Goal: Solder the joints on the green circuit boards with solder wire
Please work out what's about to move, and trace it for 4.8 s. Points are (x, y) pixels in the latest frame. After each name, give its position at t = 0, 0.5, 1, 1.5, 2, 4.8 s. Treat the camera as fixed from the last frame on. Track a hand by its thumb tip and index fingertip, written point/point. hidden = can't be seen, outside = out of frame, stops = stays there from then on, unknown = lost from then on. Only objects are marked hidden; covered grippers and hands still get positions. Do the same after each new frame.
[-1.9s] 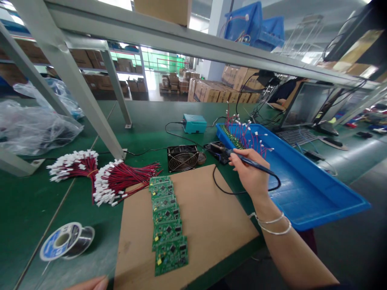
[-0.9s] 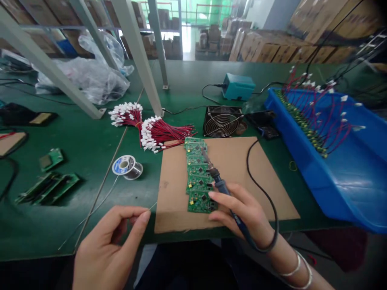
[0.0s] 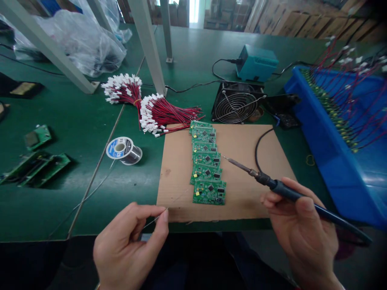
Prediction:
soldering iron with dark blue handle: (281, 189) (278, 206) (261, 206) (256, 208) (257, 207) hidden
strand of solder wire: (166, 210) (171, 209) (177, 210) (185, 203) (185, 203) (189, 199)
left hand: (163, 212)/(162, 212) (167, 210)/(167, 209) (173, 210)/(175, 212) (178, 205)/(180, 209) (180, 205)/(181, 210) (183, 203)/(184, 206)
right hand: (301, 198)/(285, 181) (308, 210)/(283, 202) (272, 208)/(273, 208) (264, 209)/(264, 207) (264, 211)/(265, 207) unknown

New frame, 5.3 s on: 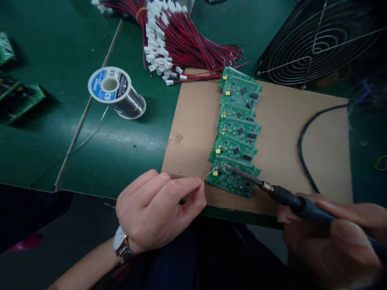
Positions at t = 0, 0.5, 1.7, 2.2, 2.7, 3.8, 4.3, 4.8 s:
soldering iron with dark blue handle: hidden (301, 208) (300, 208) (299, 208) hidden hidden (272, 197) (314, 197)
strand of solder wire: (204, 179) (205, 179) (206, 177) (206, 176) (205, 176) (205, 181) (242, 219) (190, 198)
left hand: (193, 182)/(195, 185) (193, 182)/(196, 184) (196, 179)/(198, 183) (197, 177)/(199, 182) (196, 179)/(197, 182) (195, 181)/(197, 186) (229, 209)/(233, 226) (185, 197)/(189, 204)

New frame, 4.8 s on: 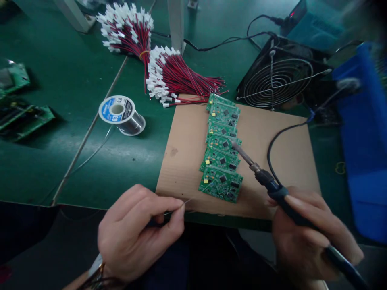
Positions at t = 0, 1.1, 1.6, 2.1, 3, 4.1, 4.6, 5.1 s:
soldering iron with dark blue handle: (281, 196) (278, 206) (276, 206) (274, 205) (275, 206) hidden (278, 204) (276, 204)
strand of solder wire: (184, 203) (182, 200) (185, 199) (187, 197) (187, 198) (186, 197) (187, 195) (188, 194)
left hand: (180, 203)/(184, 208) (174, 196)/(177, 205) (175, 196)/(179, 203) (178, 194)/(180, 200) (179, 194)/(181, 202) (178, 193)/(181, 201) stops
right hand: (292, 221)/(283, 201) (291, 205)/(285, 208) stops

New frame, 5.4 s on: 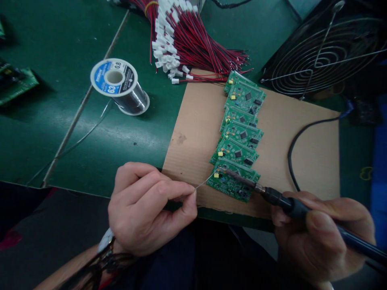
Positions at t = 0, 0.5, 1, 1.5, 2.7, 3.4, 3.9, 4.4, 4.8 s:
soldering iron with dark blue handle: (299, 209) (300, 211) (299, 211) (307, 212) (301, 188) (297, 187) (297, 188) (296, 188) (301, 190)
strand of solder wire: (197, 188) (196, 189) (198, 186) (197, 188) (202, 158) (206, 157) stops
left hand: (187, 185)/(190, 193) (186, 184)/(190, 194) (188, 182)/(192, 191) (188, 182)/(193, 193) (191, 156)/(195, 165) (198, 152)/(199, 164) (199, 154)/(199, 164) stops
right hand: (306, 212)/(309, 212) (309, 212)/(311, 213) (308, 214)/(312, 213) (319, 216)/(319, 214) (321, 194)/(314, 192) (311, 193)/(308, 191) (310, 193)/(309, 192) (309, 193)/(306, 192) (317, 194)/(315, 196)

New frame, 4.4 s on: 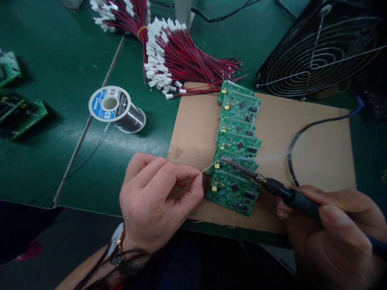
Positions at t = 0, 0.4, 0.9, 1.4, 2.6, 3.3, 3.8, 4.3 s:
soldering iron with dark blue handle: (301, 201) (306, 204) (301, 202) (306, 204) hidden (311, 203) (308, 201) (301, 201)
left hand: (194, 170)/(196, 181) (195, 171)/(195, 183) (198, 173)/(198, 184) (198, 172)/(200, 179) (201, 173)/(204, 175) (192, 171)/(198, 177) (191, 172)/(193, 179) (198, 172)/(198, 180)
right hand: (315, 208)/(312, 206) (324, 209)/(321, 211) (317, 210)/(317, 210) (322, 212)/(319, 210) unknown

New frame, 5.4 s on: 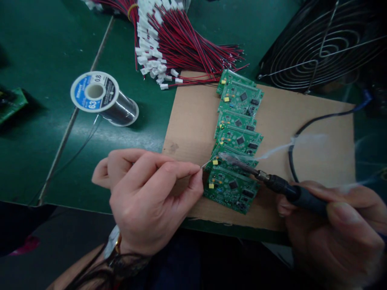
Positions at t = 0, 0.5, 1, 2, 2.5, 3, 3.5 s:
soldering iron with dark blue handle: (304, 199) (301, 197) (310, 197) (302, 198) (309, 198) (300, 196) (314, 197)
right hand: (324, 205)/(319, 207) (319, 203)/(312, 201) (330, 205)/(320, 200) (318, 203)/(314, 203) (329, 205)/(322, 205) (316, 202)/(315, 201) (333, 204)/(325, 201)

